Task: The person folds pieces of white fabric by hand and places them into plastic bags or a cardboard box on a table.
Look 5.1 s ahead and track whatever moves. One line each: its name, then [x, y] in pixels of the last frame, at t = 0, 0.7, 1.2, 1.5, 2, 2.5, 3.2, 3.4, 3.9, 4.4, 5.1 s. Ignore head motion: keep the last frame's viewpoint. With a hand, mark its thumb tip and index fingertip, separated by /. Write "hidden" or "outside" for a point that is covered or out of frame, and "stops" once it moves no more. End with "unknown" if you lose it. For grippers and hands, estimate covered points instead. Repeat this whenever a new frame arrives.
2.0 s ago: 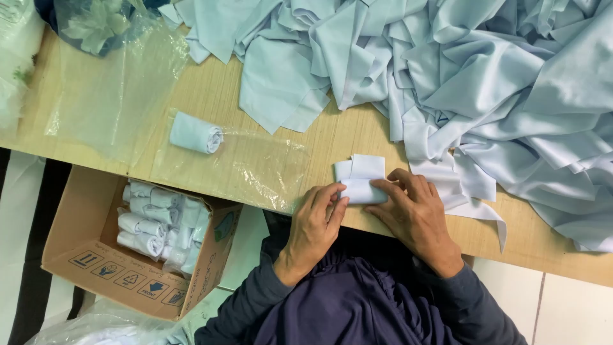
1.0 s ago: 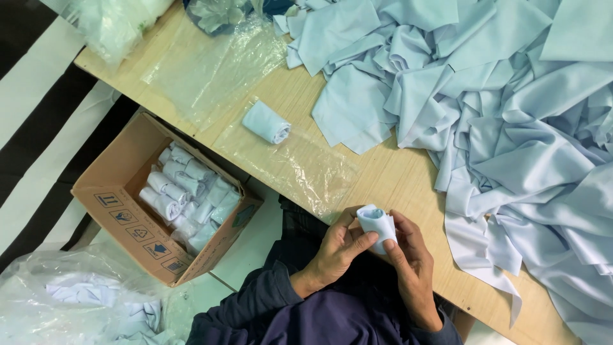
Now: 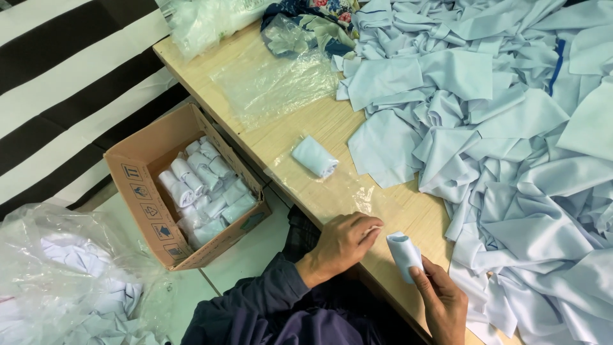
small white fabric roll: [405, 256] [367, 230] [368, 239] [347, 225] [317, 205] [305, 190] [295, 155] stops
thick white fabric roll: [314, 157] [324, 179] [314, 142] stops
narrow clear plastic bag: [330, 187] [328, 207] [333, 218] [332, 215] [329, 211] [327, 204] [337, 172] stops
left hand: [379, 230]/[380, 223] [403, 258]/[405, 256] [362, 227]/[362, 210] [370, 237]/[367, 219] [365, 230]/[371, 210] [360, 229]/[366, 205] [351, 191]/[352, 172] [381, 178]/[387, 163] [463, 114]/[469, 111] [441, 98]/[432, 100] [588, 121]/[542, 140]
right hand: [415, 272]/[417, 257] [396, 257]/[392, 256] [382, 244]/[376, 231] [368, 245]/[356, 230] [359, 244]/[357, 236] [346, 236]/[347, 213] [456, 238]/[447, 219] [548, 227]/[553, 212] [541, 225]/[539, 216] [487, 217]/[483, 207] [531, 225]/[526, 210]

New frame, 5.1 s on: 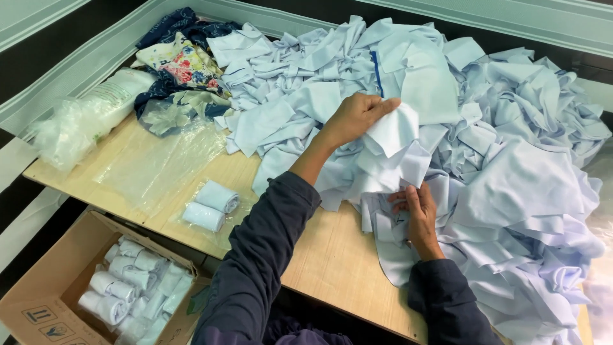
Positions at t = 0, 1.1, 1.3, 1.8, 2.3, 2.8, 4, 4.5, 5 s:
wide white fabric piece: [388, 158] [358, 188] [376, 187] [365, 217] [362, 215] [351, 210] [375, 245] stops
narrow white fabric strip: hidden hidden hidden [342, 259] [345, 274] [342, 272] [350, 289] [378, 330] [387, 324]
left hand: [392, 101]/[378, 124] [347, 184]/[354, 171] [380, 162]/[373, 168] [347, 153]/[345, 165] [335, 183]/[338, 182] [309, 187]/[308, 172] [321, 244]/[322, 210] outside/[393, 310] [334, 321]/[339, 316]
right hand: [412, 186]/[406, 176] [496, 186]/[522, 169] [432, 183]/[441, 165] [389, 192]/[388, 197] [389, 210]/[387, 182] [384, 209]/[387, 175] [374, 306]/[371, 300] outside outside

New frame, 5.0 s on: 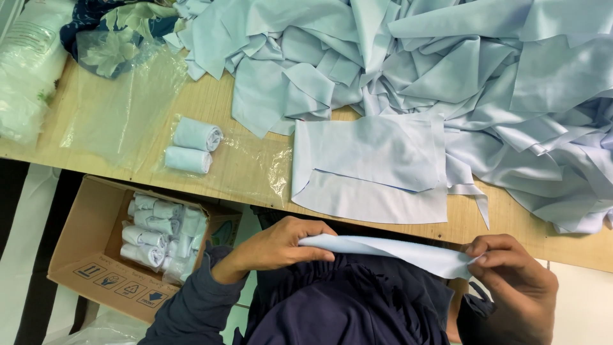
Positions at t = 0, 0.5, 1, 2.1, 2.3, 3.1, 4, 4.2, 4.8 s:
wide white fabric piece: [370, 169] [370, 169] [370, 169] [369, 169] [368, 171] [367, 171] [367, 168] [366, 168] [362, 183]
narrow white fabric strip: [393, 250] [371, 206] [375, 207] [373, 213] [372, 217] [362, 211] [361, 205] [360, 205] [358, 221]
left hand: [332, 258]/[338, 250] [303, 204]/[315, 192] [304, 201]/[314, 192] [304, 213]/[327, 214] [307, 211]/[326, 212] [303, 200]/[308, 203] [300, 201]/[302, 202] [303, 201]/[303, 202] [297, 212]/[298, 212]
right hand: [473, 271]/[478, 266] [433, 217]/[430, 199] [445, 215]/[446, 196] [412, 235]/[411, 225] [417, 235]/[416, 225] [410, 227]/[409, 220] [403, 224]/[404, 220] [406, 218]/[405, 215] [419, 223]/[416, 221]

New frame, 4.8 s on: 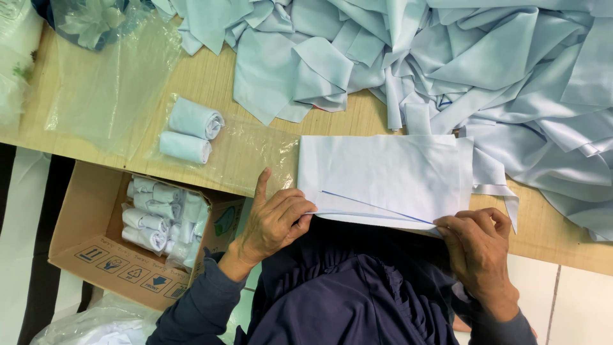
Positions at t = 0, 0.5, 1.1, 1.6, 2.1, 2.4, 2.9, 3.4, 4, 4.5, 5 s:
wide white fabric piece: [385, 179] [384, 178] [382, 178] [376, 180] [368, 192] [370, 192] [394, 196] stops
left hand: [310, 208]/[311, 209] [305, 189]/[313, 184] [308, 148]/[295, 131] [311, 157]/[314, 152] [304, 182]/[309, 180] [294, 187]/[304, 186] [336, 191]/[354, 181] [405, 203]/[413, 188] [395, 211]/[399, 192] [389, 216]/[392, 196] [392, 216]/[395, 196]
right hand: [444, 223]/[441, 221] [441, 191]/[443, 188] [435, 159]/[441, 145] [386, 160]/[381, 137] [410, 163]/[407, 171] [434, 192]/[412, 193] [462, 205]/[447, 195] [454, 195]/[466, 180] [460, 194]/[462, 185] [466, 193]/[466, 190] [460, 207]/[468, 195]

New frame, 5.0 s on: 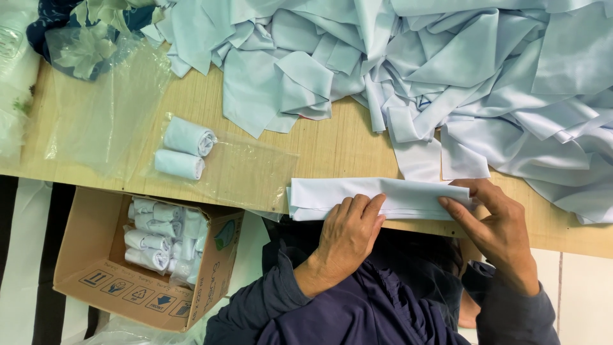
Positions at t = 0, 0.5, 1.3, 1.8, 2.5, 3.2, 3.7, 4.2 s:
wide white fabric piece: [381, 197] [403, 201] [347, 195] [358, 197] [355, 197] [357, 194] stops
left hand: [382, 216]/[382, 196] [405, 228]/[405, 193] [326, 193]/[328, 164] [330, 191]/[325, 164] [336, 174]/[322, 144] [356, 170]/[365, 149] [348, 172]/[347, 136] [334, 173]/[350, 171]
right hand: [445, 203]/[452, 190] [449, 206]/[452, 202] [362, 199]/[351, 184] [387, 187]/[378, 176] [369, 191]/[365, 176] [356, 175]/[356, 142] [372, 170]/[368, 133] [384, 173]/[373, 173]

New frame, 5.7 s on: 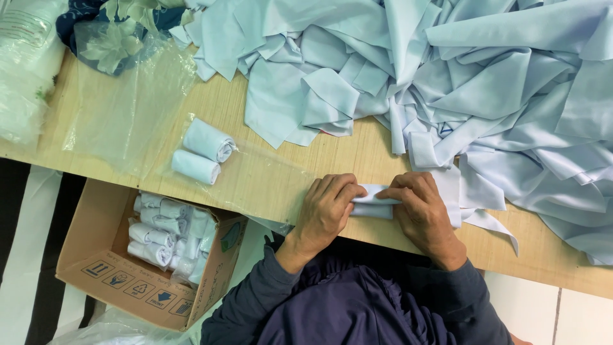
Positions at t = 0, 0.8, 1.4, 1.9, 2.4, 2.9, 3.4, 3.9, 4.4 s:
small white fabric roll: [195, 167] [195, 167] [195, 167] [197, 176] [219, 196] stops
thick white fabric roll: [209, 141] [209, 141] [209, 141] [206, 148] [225, 167] stops
narrow clear plastic bag: [241, 176] [241, 176] [236, 177] [230, 185] [251, 200] [273, 193] [266, 189] [186, 166] [186, 166]
wide white fabric piece: [372, 201] [364, 210] [351, 215] [314, 194] [290, 191] [300, 184] [281, 170] [197, 141] [197, 141]
small folded white fabric scrap: [329, 99] [329, 99] [329, 99] [329, 99] [329, 99] [329, 99] [329, 99] [331, 104] [346, 121]
left hand: [352, 200]/[361, 193] [332, 220]/[345, 218] [287, 208]/[283, 211] [288, 205]/[283, 207] [332, 231]/[327, 228] [305, 198]/[298, 162] [312, 204]/[299, 165] [254, 157]/[232, 129] [305, 153]/[281, 117]
right hand: [393, 199]/[382, 195] [377, 218]/[375, 193] [367, 224]/[368, 205] [325, 201]/[325, 197] [313, 212]/[297, 189] [311, 198]/[307, 180] [311, 198]/[302, 192] [338, 135]/[338, 110] [355, 114]/[351, 111]

